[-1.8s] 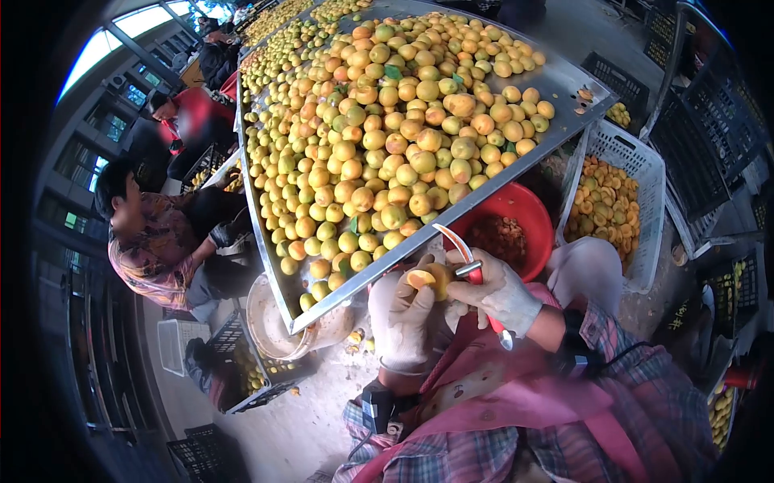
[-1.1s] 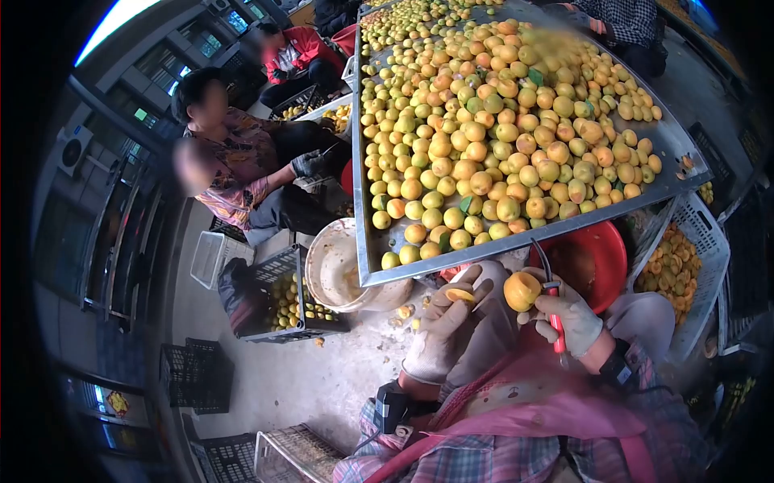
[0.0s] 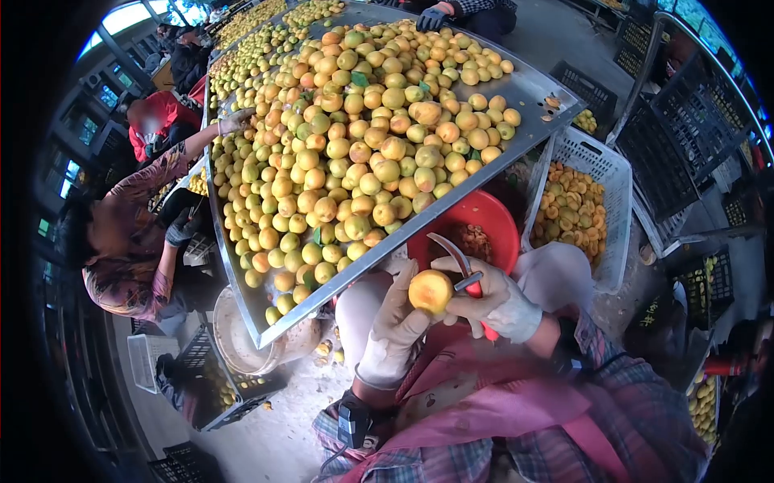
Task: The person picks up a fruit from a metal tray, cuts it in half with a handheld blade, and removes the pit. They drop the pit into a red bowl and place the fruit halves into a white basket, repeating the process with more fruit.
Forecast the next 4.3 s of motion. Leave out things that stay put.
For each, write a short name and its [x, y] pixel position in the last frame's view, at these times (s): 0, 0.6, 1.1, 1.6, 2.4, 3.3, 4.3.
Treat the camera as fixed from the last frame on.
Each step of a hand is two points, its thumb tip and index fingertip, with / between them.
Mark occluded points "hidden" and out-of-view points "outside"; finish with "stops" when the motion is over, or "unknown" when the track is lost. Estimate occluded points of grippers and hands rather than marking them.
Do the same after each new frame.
red-handled curved pitting knife: [472, 285] [510, 271] [492, 285] [503, 288] [478, 319] [469, 315] [478, 314]
yellow apricot, cut down to a half: [429, 291] [419, 295] [414, 297] [424, 293] [424, 306] [435, 309] [437, 298]
left hand: [421, 317]/[420, 268] [390, 305]/[419, 284] [393, 317]/[416, 284] [421, 312]/[424, 273] [437, 325]/[430, 285] [451, 321]/[438, 288] [441, 307]/[446, 280]
right hand: [450, 307]/[437, 264] [507, 252]/[491, 220] [479, 280]/[466, 269] [489, 277]/[474, 269] [461, 327]/[451, 284] [461, 332]/[453, 283] [450, 321]/[456, 260]

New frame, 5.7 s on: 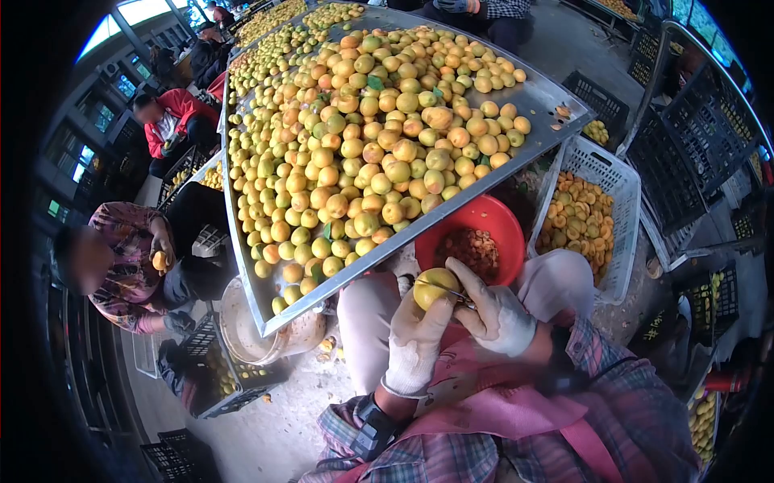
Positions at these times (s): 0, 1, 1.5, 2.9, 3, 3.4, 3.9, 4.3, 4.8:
red-handled curved pitting knife: [472, 303] [474, 303] [466, 300] hidden hidden [480, 340] [480, 330] [478, 325] [506, 298]
yellow apricot, cut down to a half: [435, 290] [434, 292] [432, 288] [440, 322] [443, 327] [447, 331] [450, 317] [450, 315] [492, 271]
left hand: [448, 302]/[438, 275] [451, 303]/[430, 273] [447, 298]/[424, 274] [459, 325]/[441, 306] [464, 327]/[442, 306] [470, 341]/[449, 318] [469, 320]/[447, 304] [466, 320]/[440, 301] [432, 316]/[421, 293]
right hand: [457, 316]/[457, 258] [458, 315]/[456, 262] [454, 312]/[452, 258] [452, 347]/[427, 302] [452, 347]/[429, 304] [460, 356]/[435, 313] [460, 343]/[439, 297] [469, 345]/[439, 296] [483, 299]/[476, 248]

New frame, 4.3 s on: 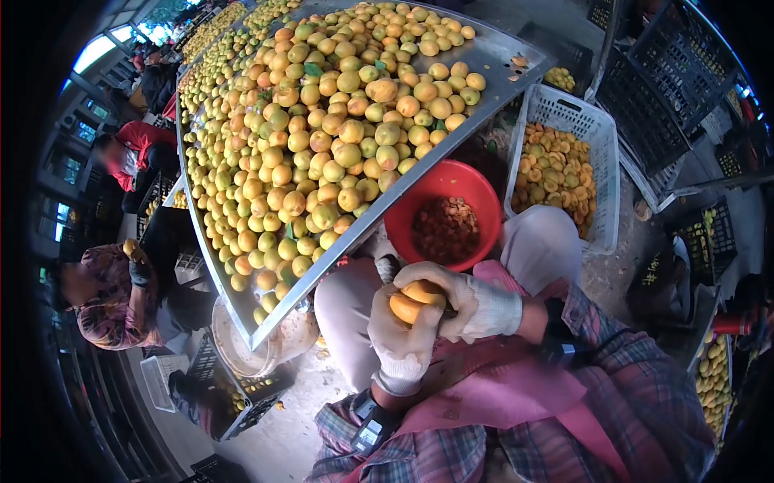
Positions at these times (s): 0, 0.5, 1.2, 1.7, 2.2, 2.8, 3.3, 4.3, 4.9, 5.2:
red-handled curved pitting knife: [449, 309] [476, 275] [466, 301] [497, 279] [491, 272] [480, 274] [626, 191] [504, 264] [490, 240] [478, 251]
yellow apricot, cut down to a half: [416, 302] [454, 247] [436, 281] [414, 284] [436, 280] [440, 274] [423, 274] [437, 304] [450, 323] [452, 326]
apricot half: hidden [395, 305] [408, 311] [418, 315] [443, 306] [451, 294] hidden hidden hidden hidden
left hand: [434, 305]/[405, 287] [399, 305]/[385, 281] [419, 299]/[436, 279] [409, 292]/[416, 277] [435, 290]/[446, 273] [444, 284]/[444, 254] [426, 289]/[423, 262] [467, 306]/[461, 294] [429, 300]/[456, 312] [434, 300]/[458, 312]
right hand: [442, 332]/[399, 285] [448, 280]/[433, 224] [447, 313]/[413, 263] [480, 276]/[459, 256] [464, 275]/[453, 263] [461, 288]/[445, 283] [605, 182]/[606, 169] [445, 263]/[458, 280] [447, 262]/[448, 277] [434, 265]/[433, 277]

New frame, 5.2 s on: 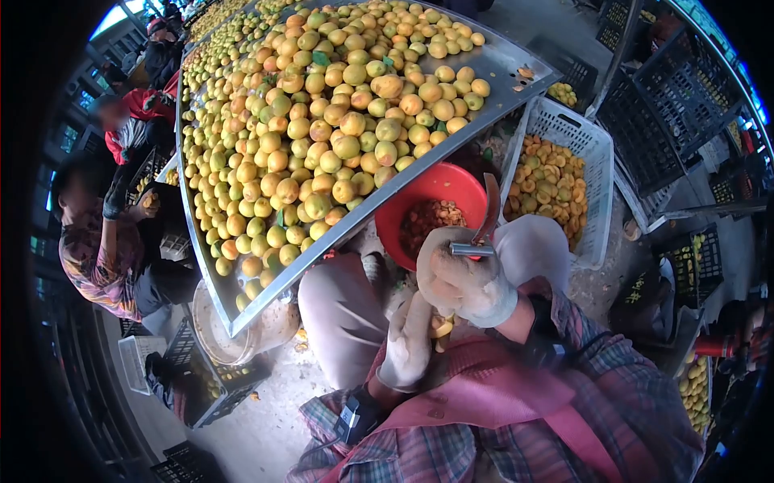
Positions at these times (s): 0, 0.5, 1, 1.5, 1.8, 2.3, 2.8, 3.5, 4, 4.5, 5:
red-handled curved pitting knife: [475, 250] [471, 268] [487, 260] [487, 233] [461, 256] [430, 274] [441, 257] [554, 169] [435, 91] [427, 101] [411, 242]
yellow apricot, cut down to a half: [440, 326] [442, 330] [440, 334] [439, 321] [402, 289] [396, 283] [401, 283] hidden hidden hidden hidden
whole orange apricot: hidden hidden hidden hidden hidden hidden hidden hidden hidden [411, 108] [370, 244]
left hand: [424, 298]/[447, 312] [424, 301]/[443, 319] [431, 307]/[451, 315] [430, 302]/[450, 307] [381, 288]/[403, 273] [380, 286]/[396, 271] [392, 279]/[397, 259] [389, 264]/[407, 250] [378, 257]/[395, 250] [379, 259]/[393, 246] [371, 261]/[388, 229]
right hand: [431, 261]/[428, 273] [421, 302]/[428, 296] [443, 281]/[443, 285] [479, 209]/[472, 254] [427, 267]/[422, 256] [410, 297]/[401, 269] [420, 271]/[421, 261] [543, 169]/[539, 169] [422, 95]/[430, 81] [410, 119]/[414, 102] [391, 260]/[377, 216]

